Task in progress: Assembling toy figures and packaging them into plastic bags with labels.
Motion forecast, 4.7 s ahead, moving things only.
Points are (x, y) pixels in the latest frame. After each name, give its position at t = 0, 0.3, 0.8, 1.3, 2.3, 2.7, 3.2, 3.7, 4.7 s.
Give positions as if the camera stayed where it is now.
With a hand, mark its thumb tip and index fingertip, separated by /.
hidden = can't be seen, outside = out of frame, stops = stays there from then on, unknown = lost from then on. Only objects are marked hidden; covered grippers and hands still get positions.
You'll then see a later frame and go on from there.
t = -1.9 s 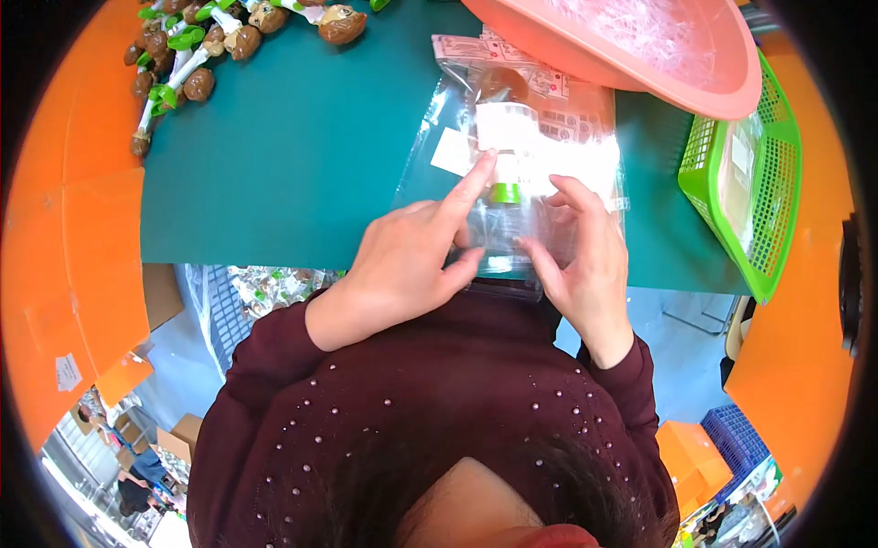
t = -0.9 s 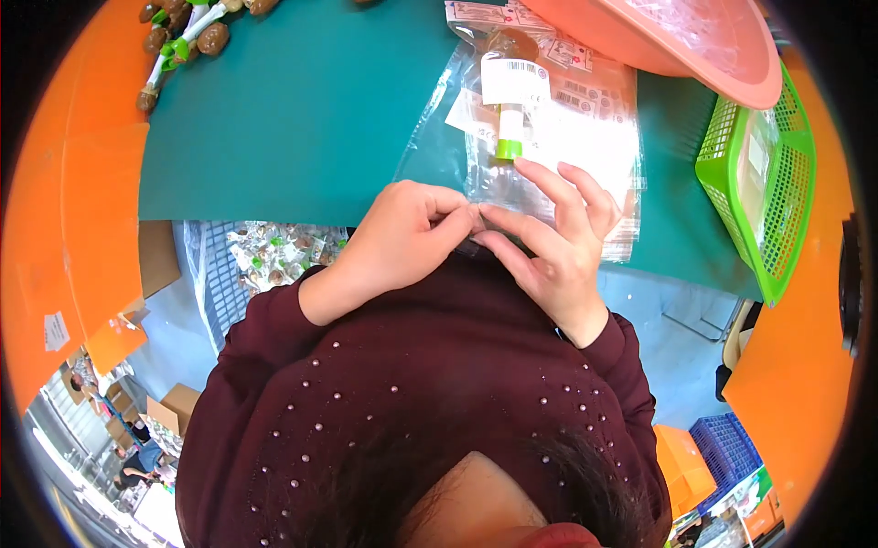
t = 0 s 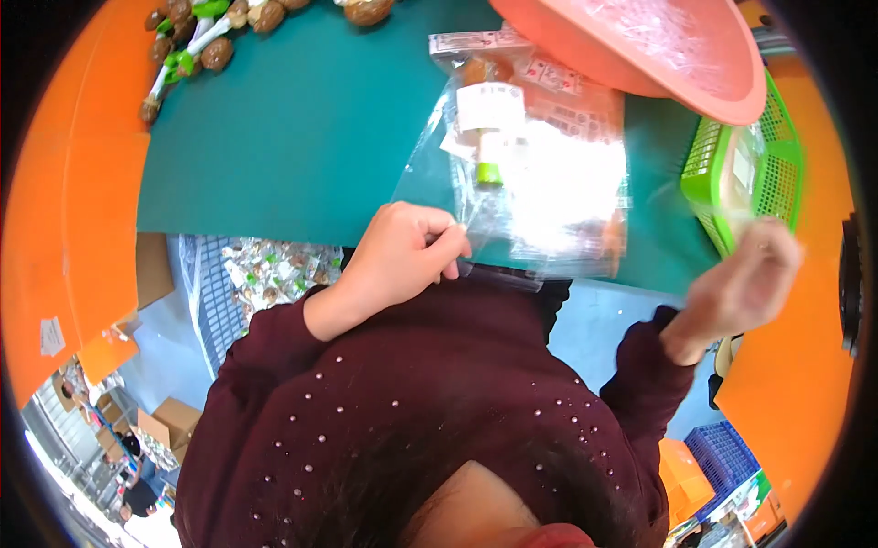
toy figure in clear labeled bag: (488, 130) (504, 127) (490, 130) (494, 138) (470, 125) (447, 126) (448, 130) (452, 131) (448, 121)
left hand: (462, 230)/(458, 256) (463, 231)/(463, 254) (442, 236)/(431, 243) (479, 198)/(450, 135) (456, 186)/(422, 97) (433, 188)/(456, 131) (395, 186)/(436, 147) (407, 197)/(412, 192) (428, 192)/(419, 189)
right hand: (744, 220)/(753, 220) (743, 87)/(745, 77) (681, 195)/(691, 189) (522, 236)/(523, 215) (479, 180)/(499, 168) (495, 214)/(499, 196) (498, 203)/(469, 185) (491, 206)/(467, 189) (487, 179)/(489, 188)

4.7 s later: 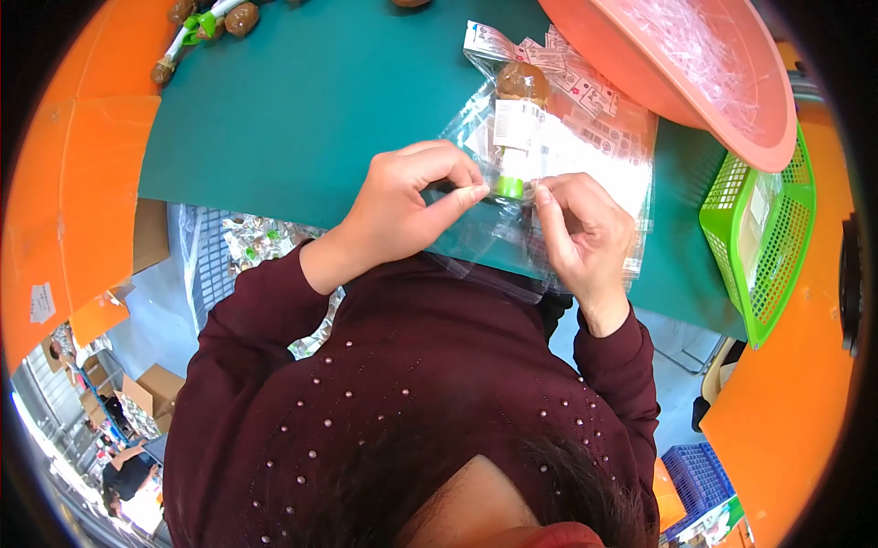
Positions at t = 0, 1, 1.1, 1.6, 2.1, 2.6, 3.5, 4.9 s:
toy figure in clear labeled bag: (516, 126) (512, 107) (511, 103) (521, 106) (568, 149) (565, 150) (503, 202) hidden
left hand: (482, 199)/(472, 193) (486, 159)/(477, 161) (485, 153)/(476, 152) (502, 164)/(498, 165) (506, 233)/(498, 233) (510, 234)/(496, 223) (469, 268)/(441, 276) (138, 301)/(151, 297)
right hand: (545, 194)/(545, 204) (541, 153)/(557, 179) (542, 153)/(558, 178) (566, 162)/(587, 194) (589, 210)/(607, 253) (593, 219)/(626, 179) (502, 281)/(556, 189) (497, 289)/(498, 277)

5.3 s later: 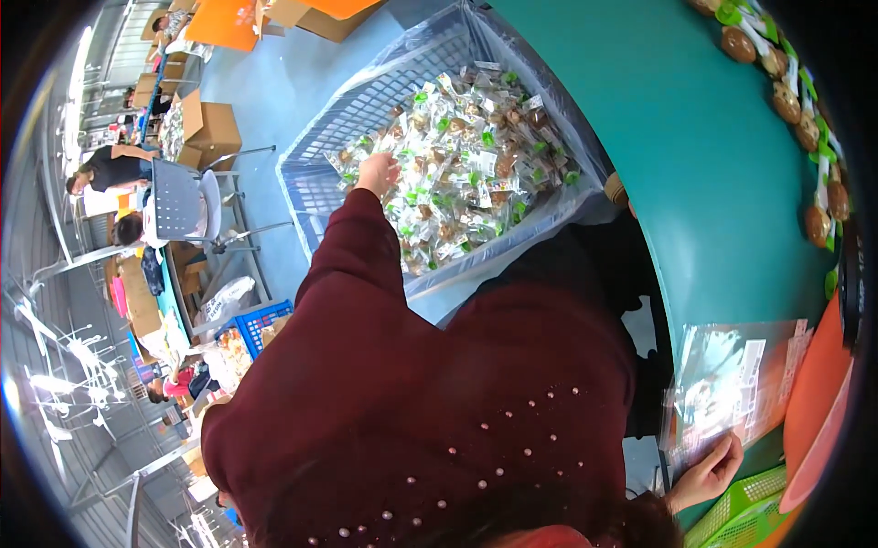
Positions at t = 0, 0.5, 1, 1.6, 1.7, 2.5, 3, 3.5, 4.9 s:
toy figure in clear labeled bag: hidden hidden (380, 85) (526, 144) (539, 171) hidden hidden hidden hidden
left hand: (392, 151)/(393, 150) (420, 93)/(428, 80) (374, 90)/(373, 88) (474, 127)/(478, 135) (489, 150)/(494, 159) (457, 167)/(465, 143) (370, 192)/(369, 177) (400, 122)/(389, 116) unknown
right hand: (727, 441)/(730, 435) (721, 364)/(724, 363) (718, 319)/(724, 314) (546, 195)/(573, 133) (542, 202)/(578, 134) (462, 226)/(454, 197) (461, 209)/(455, 189) (515, 238)/(514, 215) unknown

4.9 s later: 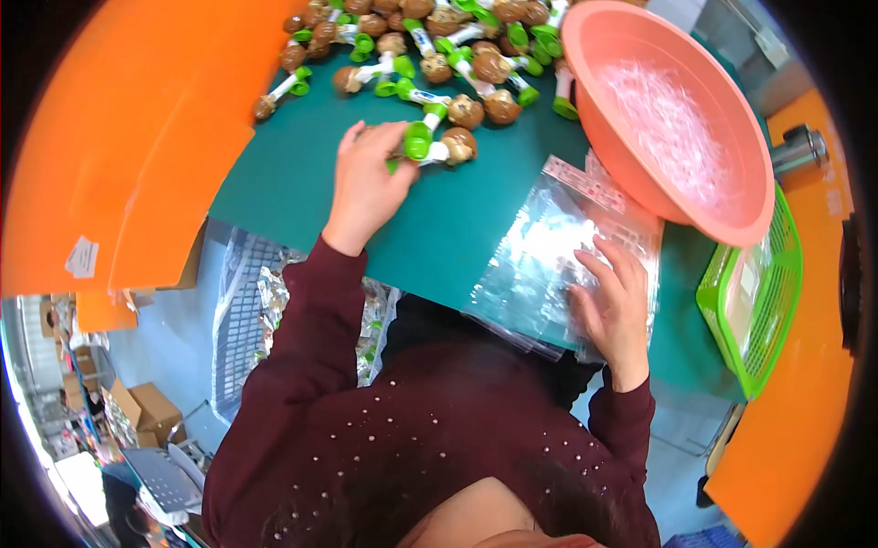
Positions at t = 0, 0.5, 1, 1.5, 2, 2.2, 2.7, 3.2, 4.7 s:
brown-haired toy figure with green base: (409, 142) (568, 302) (645, 316) (589, 329) (607, 299) (615, 300) (601, 296) (592, 280) (599, 264)
clear plastic bag with barcode label: (545, 253) (545, 253) (553, 239) (548, 232) (546, 233) (551, 233) (552, 229) (554, 213) (549, 213)
brown-haired toy figure with green base: (438, 151) (434, 183) stops
left hand: (422, 156)/(418, 127) (565, 332)/(570, 327) (534, 299)/(564, 267) (560, 276)/(574, 263) (566, 271)/(579, 259) (569, 274)/(589, 258) (573, 261)/(578, 256) (579, 253)/(586, 245) (577, 288)/(581, 225)
right hand: (580, 290)/(584, 259) (586, 313)/(589, 247) (625, 324)/(638, 283) (590, 341)/(588, 303) (603, 308)/(613, 279) (607, 299)/(620, 279) (599, 307)/(611, 277) (605, 304)/(607, 242) (597, 289)/(613, 262)

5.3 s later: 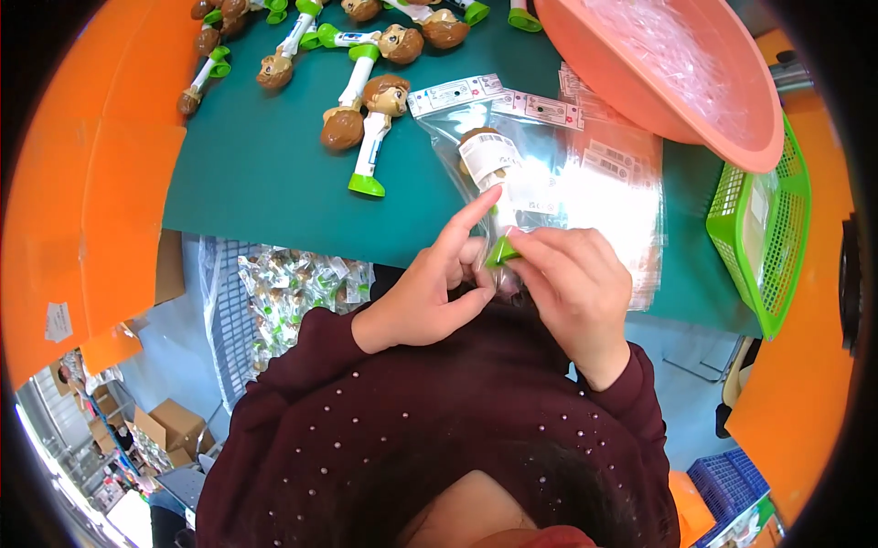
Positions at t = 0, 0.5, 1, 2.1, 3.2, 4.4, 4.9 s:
brown-haired toy figure with green base: (494, 192) (453, 166) (461, 195) (464, 194) (457, 178) (461, 171) (479, 163)
clear plastic bag with barcode label: (487, 171) (451, 169) (462, 199) (465, 206) (456, 188) (463, 180) (484, 177)
left hand: (490, 293)/(491, 188) (456, 282)/(455, 184) (458, 290)/(427, 190) (445, 276)/(422, 214) (440, 260)/(422, 201) (441, 259)/(426, 197) (456, 257)/(433, 193)
right hand: (529, 264)/(515, 236) (474, 232)/(481, 193) (499, 267)/(502, 217) (510, 289)/(513, 290) (470, 282)/(467, 281) (775, 134)/(769, 126) (749, 139)/(752, 135)

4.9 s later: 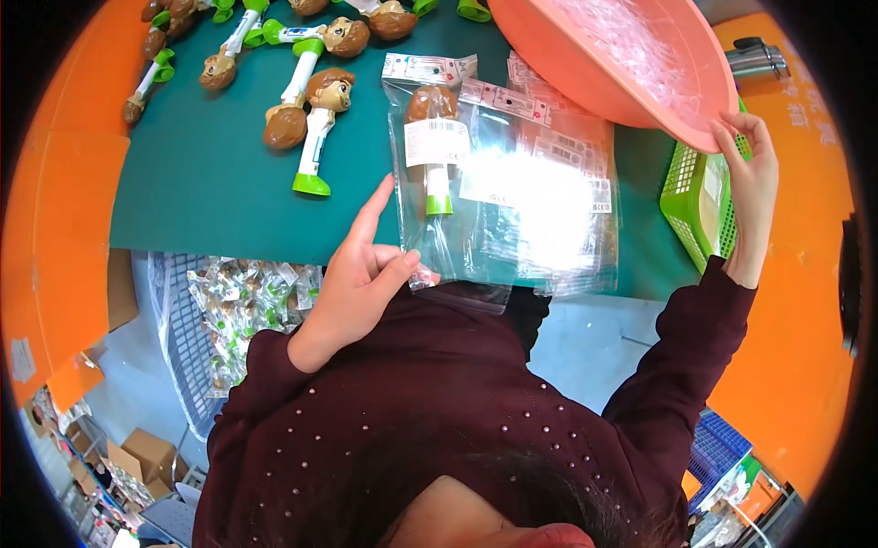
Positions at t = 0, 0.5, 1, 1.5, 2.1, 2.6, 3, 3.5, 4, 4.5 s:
brown-haired toy figure with green base: (435, 149) (420, 165) (422, 167) (420, 165) (428, 158) (436, 144) (446, 133) (456, 181) (458, 177) (335, 216)
clear plastic bag with barcode label: (440, 164) (424, 181) (422, 176) (420, 164) (426, 150) (435, 134) (444, 122) (447, 163) (459, 161) (338, 203)
left hand: (413, 255)/(383, 185) (358, 254)/(372, 232) (386, 261)/(396, 252) (397, 247)/(389, 241) (404, 211)/(386, 231) (418, 191)/(400, 194) (420, 169)/(417, 177) (425, 242)/(411, 246) (405, 217)/(402, 236) (274, 265)/(280, 271)
right hand: (720, 122)/(722, 119) (557, 225)/(541, 222) (461, 251)/(457, 244) (457, 236)/(461, 237) (463, 193)/(481, 215) (463, 174)/(488, 201) (470, 166)/(496, 193) (494, 221)/(544, 249) (481, 221)/(490, 227) (494, 264)/(490, 248)

